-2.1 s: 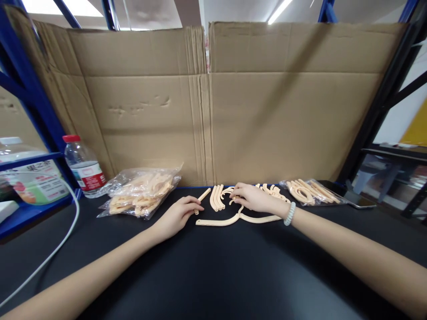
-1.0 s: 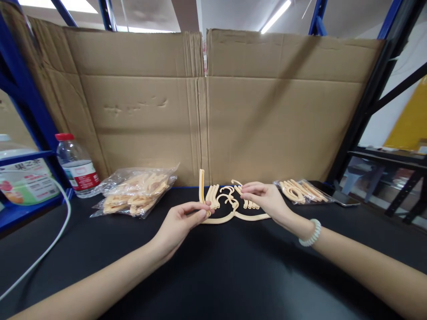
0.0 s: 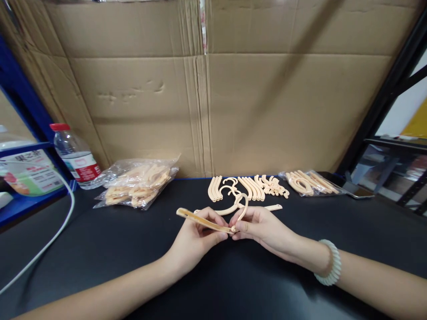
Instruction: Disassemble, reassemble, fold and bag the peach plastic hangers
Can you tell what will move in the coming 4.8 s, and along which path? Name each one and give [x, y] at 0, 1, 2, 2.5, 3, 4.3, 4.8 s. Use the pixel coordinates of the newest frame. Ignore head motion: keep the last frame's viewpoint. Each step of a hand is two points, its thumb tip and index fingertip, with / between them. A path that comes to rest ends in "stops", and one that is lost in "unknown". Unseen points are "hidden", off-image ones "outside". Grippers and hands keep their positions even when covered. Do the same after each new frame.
peach hanger arm: [202, 221] [207, 227] [200, 215] [197, 214] [196, 215] [198, 219] [195, 215]
peach hanger hook: [243, 204] [242, 210] [231, 201] [233, 200] [232, 202] [231, 209] [227, 198]
peach hanger arm: [246, 188] [246, 188] [245, 186] [249, 183] [235, 189] [248, 212] [250, 209]
left hand: [232, 233]/[221, 229] [236, 239]/[226, 240] [231, 225]/[223, 225] [229, 226]/[227, 220] [230, 230]/[226, 224] [231, 235]/[227, 236] [224, 222]/[220, 220]
right hand: [233, 226]/[233, 226] [229, 233]/[237, 232] [252, 194]/[246, 194] [256, 181]/[250, 183] [245, 206]/[244, 188] [232, 236]/[232, 227] [242, 221]/[245, 209]

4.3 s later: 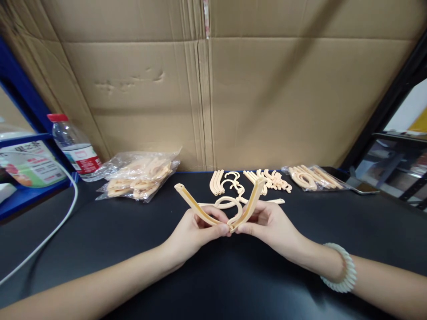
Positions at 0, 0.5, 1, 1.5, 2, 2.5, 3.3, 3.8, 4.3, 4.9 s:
peach hanger arm: [199, 212] [197, 208] [214, 213] [217, 215] [217, 213] [217, 212] [217, 212] [220, 212] stops
peach hanger hook: [233, 203] [229, 192] [243, 187] [239, 188] [238, 190] [236, 190] stops
peach hanger arm: [252, 205] [253, 203] [266, 209] [263, 211] [262, 210] [263, 211] [263, 211] [266, 212] [266, 206] [268, 205]
peach hanger hook: [232, 173] [232, 173] [232, 173] [232, 173] [232, 173] [230, 174] [235, 165] [234, 172] stops
left hand: [234, 228]/[229, 229] [227, 216]/[222, 213] [208, 212]/[207, 209] [207, 213]/[209, 214] [206, 212]/[212, 210] [205, 212]/[210, 216] [206, 210]/[212, 214] [206, 209]/[214, 212] [204, 208]/[216, 209] [214, 177]/[211, 172]
right hand: [235, 230]/[234, 220] [245, 214]/[248, 203] [270, 210]/[274, 206] [269, 212]/[275, 210] [261, 194]/[264, 196] [230, 179]/[235, 178] [237, 168]/[240, 168] [258, 214]/[260, 205] [261, 196]/[263, 197] [240, 176]/[241, 172]

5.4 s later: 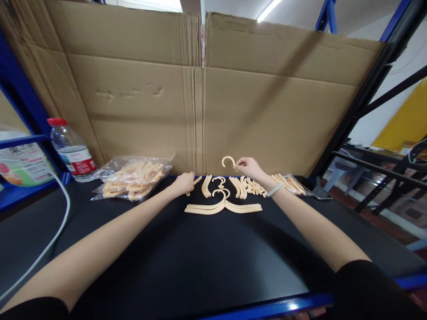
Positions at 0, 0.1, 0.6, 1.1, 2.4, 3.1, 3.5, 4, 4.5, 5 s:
peach hanger arm: [194, 183] [194, 180] [200, 209] [199, 215] [196, 212] [193, 206] stops
peach hanger hook: [230, 159] [231, 157] [238, 191] [230, 196] [225, 202] [217, 195] [216, 194] [214, 194] [213, 197] [213, 202]
peach hanger arm: [236, 186] [236, 186] [236, 186] [236, 186] [236, 186] [235, 184] [236, 183] [225, 184] [234, 195] [234, 201]
left hand: [201, 181]/[199, 176] [200, 178]/[198, 174] [207, 208]/[202, 207] [210, 215]/[204, 214] [214, 215]/[206, 214] [215, 216]/[212, 215] [215, 216]/[211, 215] [215, 216]/[211, 214] [215, 218]/[212, 216] [216, 221]/[212, 218]
right hand: [231, 169]/[232, 170] [235, 168]/[236, 171] [228, 204]/[229, 204] [225, 209]/[224, 214] [216, 216]/[221, 218] [237, 195]/[233, 197] [242, 183]/[239, 184] [234, 194]/[230, 196] [224, 210]/[222, 207] [221, 212]/[219, 211]

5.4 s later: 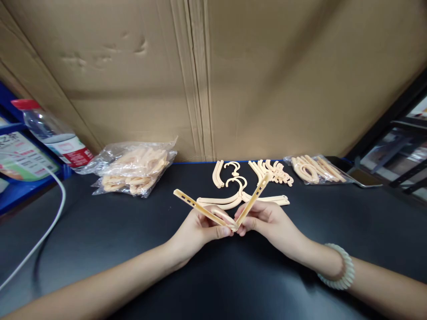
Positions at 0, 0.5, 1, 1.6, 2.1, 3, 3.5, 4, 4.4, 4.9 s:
peach hanger arm: [202, 210] [199, 209] [202, 206] [213, 208] [218, 212] [219, 210] stops
peach hanger hook: [224, 213] [224, 210] [231, 192] [246, 187] [237, 183] stops
peach hanger arm: [254, 200] [248, 207] [256, 194] [269, 201] [266, 209] [265, 206] [266, 204] [266, 205] stops
left hand: [236, 231]/[232, 227] [236, 228]/[231, 227] [233, 216]/[232, 214] [205, 207]/[207, 205] [205, 209]/[207, 214] [206, 208]/[211, 210] [206, 207]/[214, 205] [206, 207]/[214, 206] [206, 208]/[210, 209] [204, 207]/[208, 210]
right hand: [239, 221]/[237, 218] [236, 224]/[237, 224] [242, 213]/[244, 210] [272, 200]/[276, 199] [276, 207]/[280, 209] [275, 202]/[271, 200] [278, 201]/[271, 200] [276, 202]/[270, 201] [279, 183]/[278, 188] [288, 206]/[282, 194]

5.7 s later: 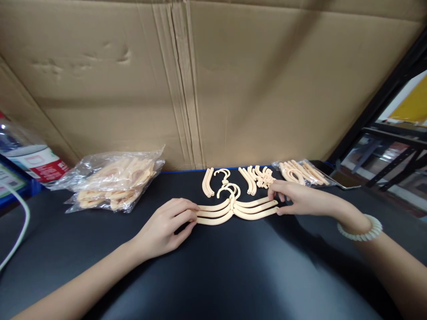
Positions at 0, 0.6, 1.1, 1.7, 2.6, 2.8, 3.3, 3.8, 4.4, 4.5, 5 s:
peach hanger arm: [204, 182] [204, 182] [201, 181] [198, 173] [208, 228] [207, 230] [205, 228] [204, 224] [194, 219] stops
peach hanger hook: [223, 171] [223, 171] [220, 172] [233, 165] [240, 204] [241, 201] [243, 207] [241, 210] [227, 197] [226, 196] [223, 198]
left hand: [193, 221]/[199, 223] [202, 190]/[202, 187] [205, 179]/[203, 173] [202, 176]/[201, 170] [215, 230]/[219, 230] [217, 230]/[219, 230] [217, 228]/[216, 229] [220, 223]/[216, 224] [227, 228]/[224, 224] [225, 227]/[222, 224] [225, 226]/[219, 223]
right hand: [279, 211]/[274, 203] [241, 178]/[245, 181] [219, 173]/[221, 173] [229, 178]/[240, 184] [235, 223]/[234, 228] [234, 223]/[237, 227] [230, 227]/[239, 230] [232, 231]/[239, 232] [247, 190]/[241, 188] [248, 191]/[244, 189] [254, 174]/[247, 176]

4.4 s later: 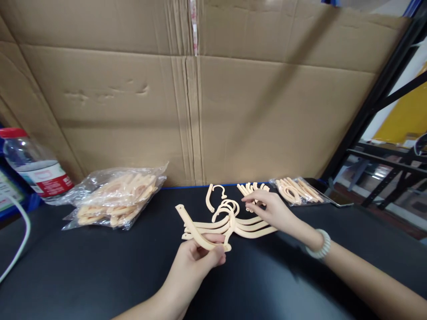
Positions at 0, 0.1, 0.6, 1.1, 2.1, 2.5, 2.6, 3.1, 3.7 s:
peach hanger hook: [228, 213] [227, 212] [225, 214] [221, 220] [220, 238] [218, 242] [217, 244] [218, 228] [235, 211]
peach hanger arm: [245, 193] [244, 193] [247, 194] [252, 195] [247, 227] [247, 232] [247, 234] [246, 227] [262, 236]
left hand: [228, 245]/[225, 241] [226, 243]/[223, 241] [226, 242]/[221, 239] [231, 247]/[222, 244] [233, 261]/[225, 258] [234, 267]/[228, 263] [234, 264]/[226, 261] [234, 256]/[224, 252] [195, 231]/[193, 226]
right hand: [246, 206]/[241, 205] [247, 208]/[243, 206] [253, 191]/[246, 192] [249, 215]/[246, 204] [233, 256]/[232, 246] [233, 259]/[231, 252] [233, 258]/[231, 252] [229, 253]/[231, 247] [272, 230]/[273, 225]

